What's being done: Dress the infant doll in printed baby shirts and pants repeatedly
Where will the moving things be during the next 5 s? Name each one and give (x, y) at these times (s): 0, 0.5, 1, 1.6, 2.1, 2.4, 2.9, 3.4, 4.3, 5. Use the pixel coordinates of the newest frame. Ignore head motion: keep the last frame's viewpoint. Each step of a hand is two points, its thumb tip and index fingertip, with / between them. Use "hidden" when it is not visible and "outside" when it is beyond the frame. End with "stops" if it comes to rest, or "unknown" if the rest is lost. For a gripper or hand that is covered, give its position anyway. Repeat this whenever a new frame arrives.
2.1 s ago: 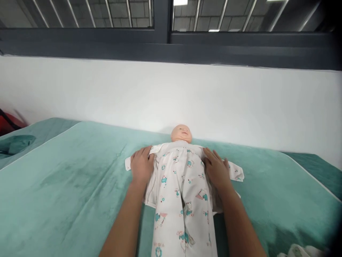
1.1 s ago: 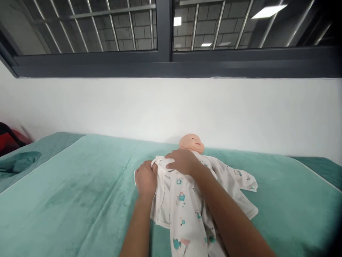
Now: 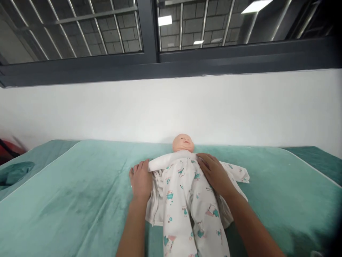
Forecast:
infant doll with white cloth body: (183, 166) (189, 166) (185, 163) (175, 161) (175, 165) (181, 167) stops
white baby shirt with teal print: (160, 186) (214, 184) (224, 184) (221, 188) (222, 193) stops
white baby pants with teal print: (190, 207) (190, 207) (190, 207) (190, 207) (190, 207) (190, 207) (189, 224) (192, 245) outside outside
left hand: (148, 170)/(149, 160) (175, 170)/(184, 160) (215, 167)/(214, 162) (204, 160)/(206, 157) (206, 164)/(205, 160) (177, 166)/(175, 158) (182, 175)/(180, 175) (174, 184)/(170, 191) outside/(173, 240) outside
right hand: (203, 163)/(196, 156) (211, 166)/(206, 158) (217, 165)/(215, 159) (232, 165)/(228, 162) (248, 162)/(245, 152) (209, 163)/(205, 157) (191, 178)/(198, 173) (201, 182)/(212, 195) outside outside

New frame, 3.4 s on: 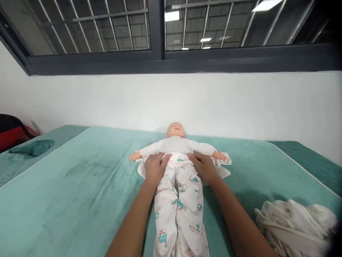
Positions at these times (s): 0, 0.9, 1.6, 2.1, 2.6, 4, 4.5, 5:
infant doll with white cloth body: (176, 151) (176, 151) (176, 151) (176, 151) (176, 151) (178, 166) (169, 158) (118, 154)
white baby pants with teal print: (179, 200) (182, 225) (183, 234) outside hidden (120, 225) stops
left hand: (168, 155)/(165, 162) (170, 204)/(164, 188) outside/(168, 221) outside unknown
right hand: (189, 154)/(196, 165) (192, 204)/(198, 200) outside/(204, 221) outside unknown

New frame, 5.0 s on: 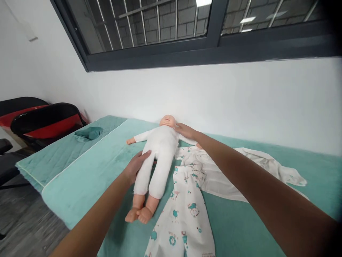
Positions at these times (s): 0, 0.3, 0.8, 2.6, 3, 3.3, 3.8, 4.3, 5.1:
white baby shirt with teal print: (232, 177) (240, 179) hidden hidden hidden hidden hidden hidden hidden
white baby pants with teal print: (184, 214) (185, 238) outside hidden hidden hidden hidden hidden hidden
cream baby shirt with pale print: outside outside outside outside outside outside outside (308, 206) (240, 226)
left hand: (152, 151)/(153, 152) (177, 199)/(196, 188) (264, 241)/(283, 245) unknown

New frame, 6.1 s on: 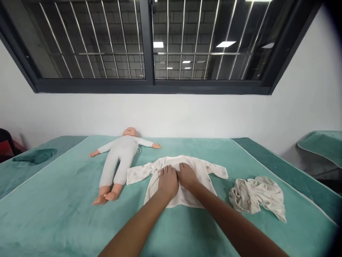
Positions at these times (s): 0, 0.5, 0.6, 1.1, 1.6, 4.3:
infant doll with white cloth body: (122, 151) (122, 151) (122, 151) (122, 151) (122, 151) (180, 170)
cream baby shirt with pale print: (178, 181) (176, 171) (175, 171) (176, 173) (177, 174) (159, 178)
left hand: (173, 172)/(173, 168) (166, 156)/(162, 150) (166, 156)/(162, 150) (171, 165)/(169, 161) (162, 190)/(160, 195) (168, 168)/(169, 167)
right hand: (180, 168)/(180, 164) (181, 157)/(187, 149) (181, 157)/(186, 149) (180, 161)/(183, 154) (190, 196)/(185, 191) (160, 152)/(161, 149)

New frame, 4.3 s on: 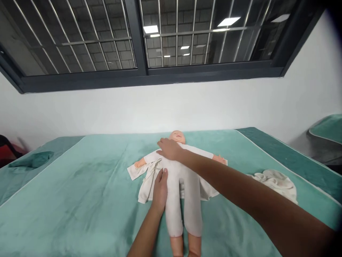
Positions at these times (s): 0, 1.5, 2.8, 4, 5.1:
infant doll with white cloth body: (181, 170) (188, 163) (177, 167) (169, 162) (165, 162)
cream baby shirt with pale print: (158, 180) (165, 179) (164, 170) (189, 178) (195, 171)
left hand: (167, 169)/(169, 166) (158, 157)/(160, 155) (176, 149)/(175, 153) (199, 156)/(205, 150) (185, 153)/(190, 151)
right hand: (158, 151)/(160, 147) (160, 158)/(160, 157) (191, 159)/(189, 155) (191, 167)/(183, 162) (219, 146)/(216, 153)

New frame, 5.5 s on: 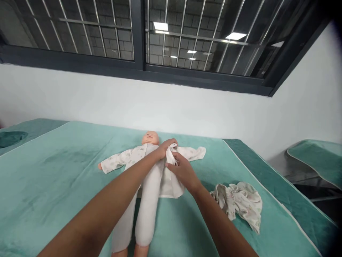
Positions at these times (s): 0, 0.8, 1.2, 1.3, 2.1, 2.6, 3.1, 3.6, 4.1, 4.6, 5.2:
infant doll with white cloth body: (148, 164) (146, 175) (146, 175) (146, 175) (154, 159) stops
cream baby shirt with pale print: (163, 168) (148, 171) (148, 171) (148, 171) (155, 153) stops
cream baby pants with pale print: (239, 203) (239, 203) (239, 203) (239, 203) (239, 203) (231, 208) (143, 210) (91, 219) (124, 200) (126, 209) (139, 207)
left hand: (173, 148)/(176, 147) (136, 159)/(137, 160) (129, 169)/(133, 165) (132, 167)/(136, 161) (138, 176)/(140, 167) (175, 224)/(181, 201) (112, 178)/(111, 174) (38, 182)/(95, 153) (104, 153)/(118, 151) (130, 186)/(122, 195) (144, 190)/(152, 179)
right hand: (167, 163)/(166, 155) (164, 176)/(163, 174) (170, 168)/(168, 170) (167, 167)/(166, 168) (187, 200)/(187, 188) (199, 214)/(197, 212) (131, 207)/(143, 189) (105, 169)/(134, 172) (89, 174)/(110, 173) (135, 162)/(132, 172) (154, 164)/(145, 164)

